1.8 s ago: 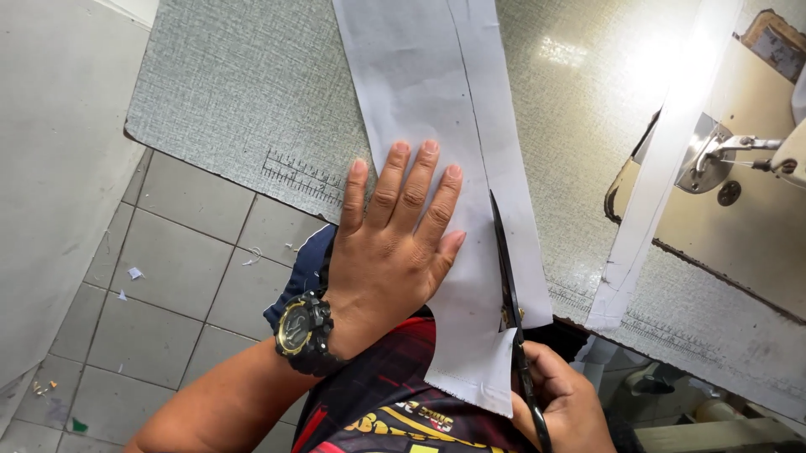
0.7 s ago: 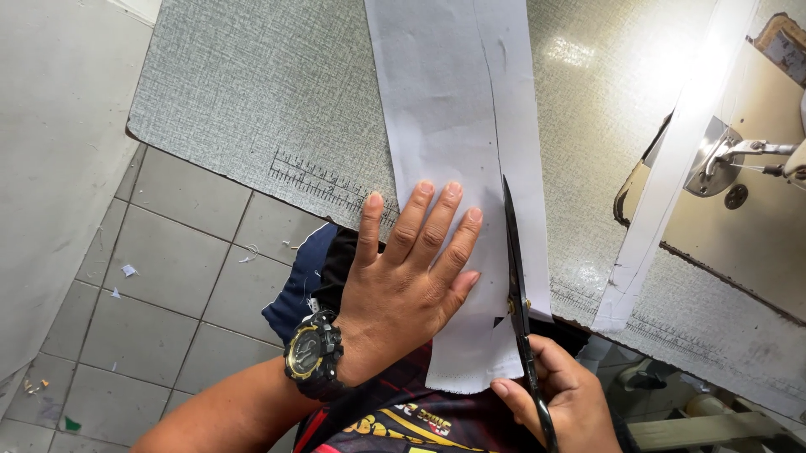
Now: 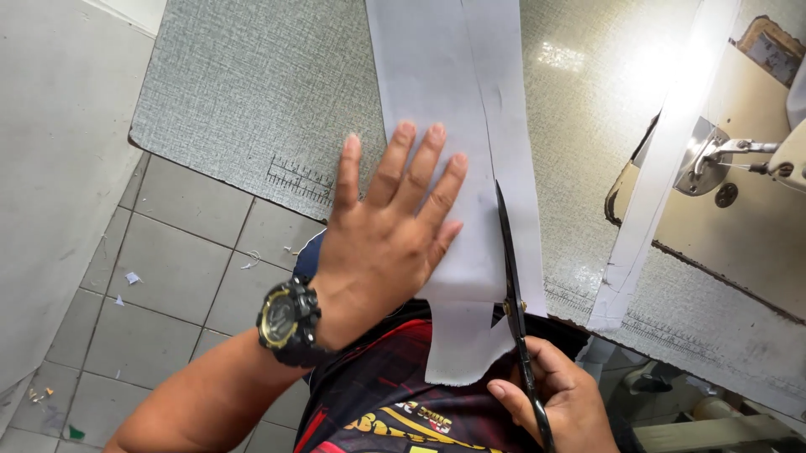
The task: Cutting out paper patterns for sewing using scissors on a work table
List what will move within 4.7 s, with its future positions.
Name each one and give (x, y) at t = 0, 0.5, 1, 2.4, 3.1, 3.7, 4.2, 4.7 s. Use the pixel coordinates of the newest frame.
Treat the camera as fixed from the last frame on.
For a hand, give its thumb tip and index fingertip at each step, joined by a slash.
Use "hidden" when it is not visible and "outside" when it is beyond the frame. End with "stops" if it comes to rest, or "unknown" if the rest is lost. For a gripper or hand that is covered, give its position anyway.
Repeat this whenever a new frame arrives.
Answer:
black tailor's scissors: (515, 310) (515, 313) (515, 307) (519, 300) (520, 291) (519, 278) (517, 267) (519, 255)
wide curved white paper pattern: (461, 157) (463, 166) (471, 196) (477, 269) (475, 283) (476, 282) (477, 283) (460, 278)
left hand: (464, 221)/(464, 157) (463, 237)/(464, 179) (467, 261)/(470, 206) (467, 264)/(467, 204) (468, 275)/(468, 219) (467, 277)/(468, 220) (468, 278)/(468, 224) (474, 277)/(460, 203)
right hand: (493, 387)/(498, 346) (490, 389)/(496, 346) (489, 382)/(498, 345) (494, 377)/(502, 338) (493, 368)/(499, 330) (492, 357)/(501, 322) (490, 348)/(496, 312) (497, 336)/(500, 310)

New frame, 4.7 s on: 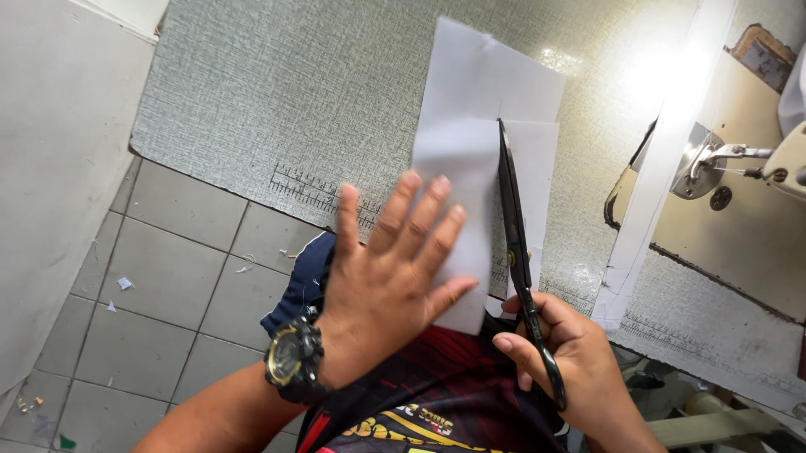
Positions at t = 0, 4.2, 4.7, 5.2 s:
wide curved white paper pattern: (463, 283) (659, 130) stops
narrow white paper strip with pencil outline: (671, 136) (671, 136) (649, 134) outside
left hand: (477, 282)/(462, 209) (706, 424)/(694, 357) (611, 344)/(612, 339) (611, 39)/outside

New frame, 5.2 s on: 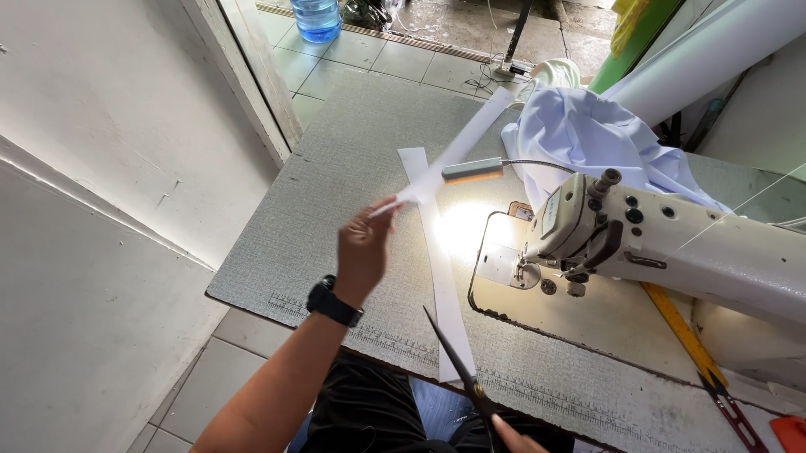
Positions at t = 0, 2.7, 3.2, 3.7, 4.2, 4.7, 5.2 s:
black tailor's scissors: (476, 388) hidden (470, 448) outside outside stops
narrow white paper strip with pencil outline: (447, 161) (353, 219) (350, 225) (351, 231) (357, 245) (358, 252) (357, 256)
left hand: (390, 211)/(394, 199) (393, 321)/(379, 283) (389, 322)/(378, 291) (389, 324)/(376, 294) (391, 332)/(380, 304) (394, 336)/(381, 310) (395, 344)/(382, 323)

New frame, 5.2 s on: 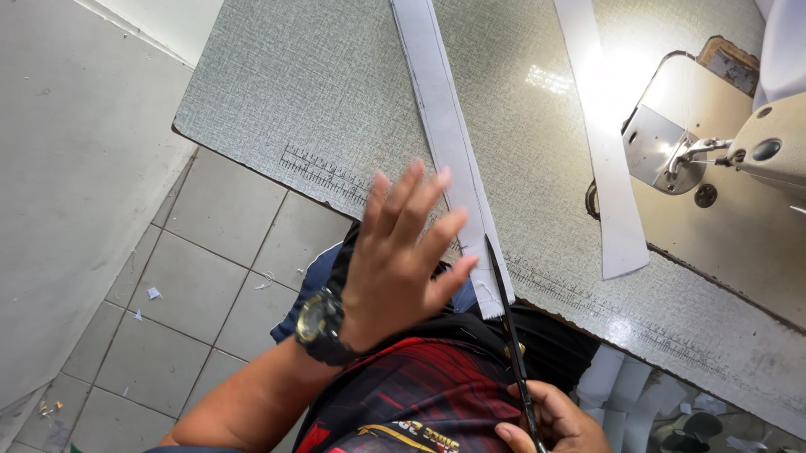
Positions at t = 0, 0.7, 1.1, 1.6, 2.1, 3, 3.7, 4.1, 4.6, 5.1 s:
narrow white paper strip with pencil outline: (437, 104) (445, 144) (445, 146) (449, 166) (444, 167) (452, 185) (456, 207) (458, 215) (461, 228) (464, 252)
left hand: (477, 256)/(461, 221) (485, 293)/(474, 312) (483, 294)/(474, 313) (486, 289)/(481, 315) (483, 283)/(476, 317) (480, 280)/(467, 313) (476, 280)/(465, 312) (481, 287)/(472, 320) (484, 292)/(477, 325) (477, 282)/(464, 314)
right hand: (497, 428)/(509, 391) (498, 443)/(509, 401) (495, 441)/(505, 402) (497, 444)/(506, 403) (495, 443)/(507, 401) (491, 431)/(500, 393) (492, 432)/(500, 393) (487, 424)/(497, 387) (487, 418)/(494, 382) (489, 426)/(496, 390)

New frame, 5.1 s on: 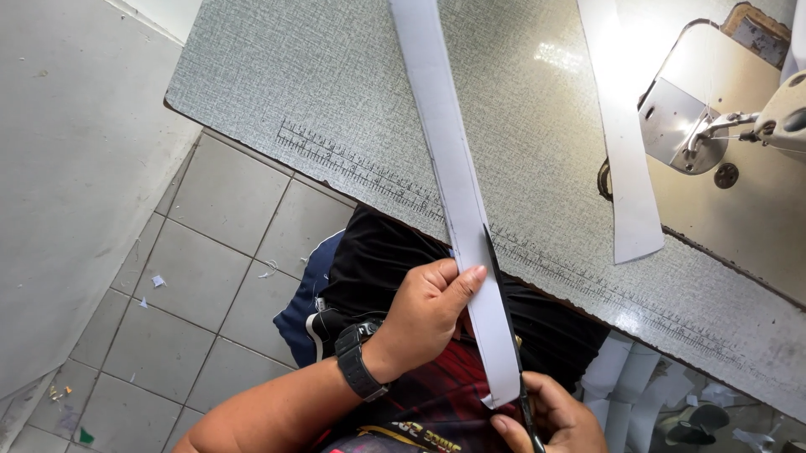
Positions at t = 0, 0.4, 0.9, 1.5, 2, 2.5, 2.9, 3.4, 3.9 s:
black tailor's scissors: (514, 340) (512, 335) (514, 330) (513, 338) (511, 330) (501, 308) (514, 341) stops
narrow white paper strip with pencil outline: (469, 239) (474, 249) (481, 264) (487, 298) (488, 313) (490, 314) (491, 324) (503, 355) (505, 358)
left hand: (481, 270)/(468, 304) (488, 281)/(485, 314) (488, 283)/(478, 315) (479, 266)/(451, 300) (485, 281)/(470, 315) (474, 260)/(477, 291) (474, 259)/(474, 287) (482, 266)/(460, 301) (487, 273)/(471, 307)
right hand: (492, 418)/(500, 382) (489, 411)/(496, 377) (492, 406)/(498, 373) (497, 415)/(500, 382) (500, 427)/(500, 372) (520, 387)/(518, 344) (515, 418)/(511, 381) (496, 420)/(503, 382) (492, 415)/(500, 379)

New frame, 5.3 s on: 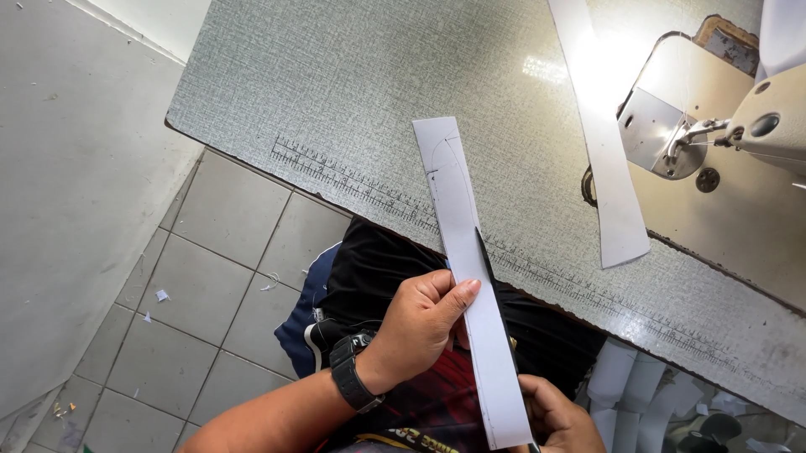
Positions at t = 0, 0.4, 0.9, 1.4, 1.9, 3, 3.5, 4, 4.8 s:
narrow white paper strip with pencil outline: (505, 415) (504, 426) (513, 428) (508, 428) (515, 428) (483, 421) (471, 422) (475, 422) (466, 422)
left hand: (476, 282)/(465, 315) (481, 303)/(479, 331) (474, 284)/(466, 311) (476, 292)/(472, 316) (468, 272)/(462, 305) (472, 290)/(442, 316) (477, 300)/(441, 323) (476, 295)/(447, 321) (472, 296)/(436, 321)
right hand: (497, 431)/(499, 381) (493, 434)/(497, 376) (503, 452)/(504, 388) (493, 449)/(499, 383) (511, 452)/(509, 387) (505, 424)/(508, 378) (507, 424)/(509, 383) (501, 424)/(505, 377) (509, 421)/(513, 391)

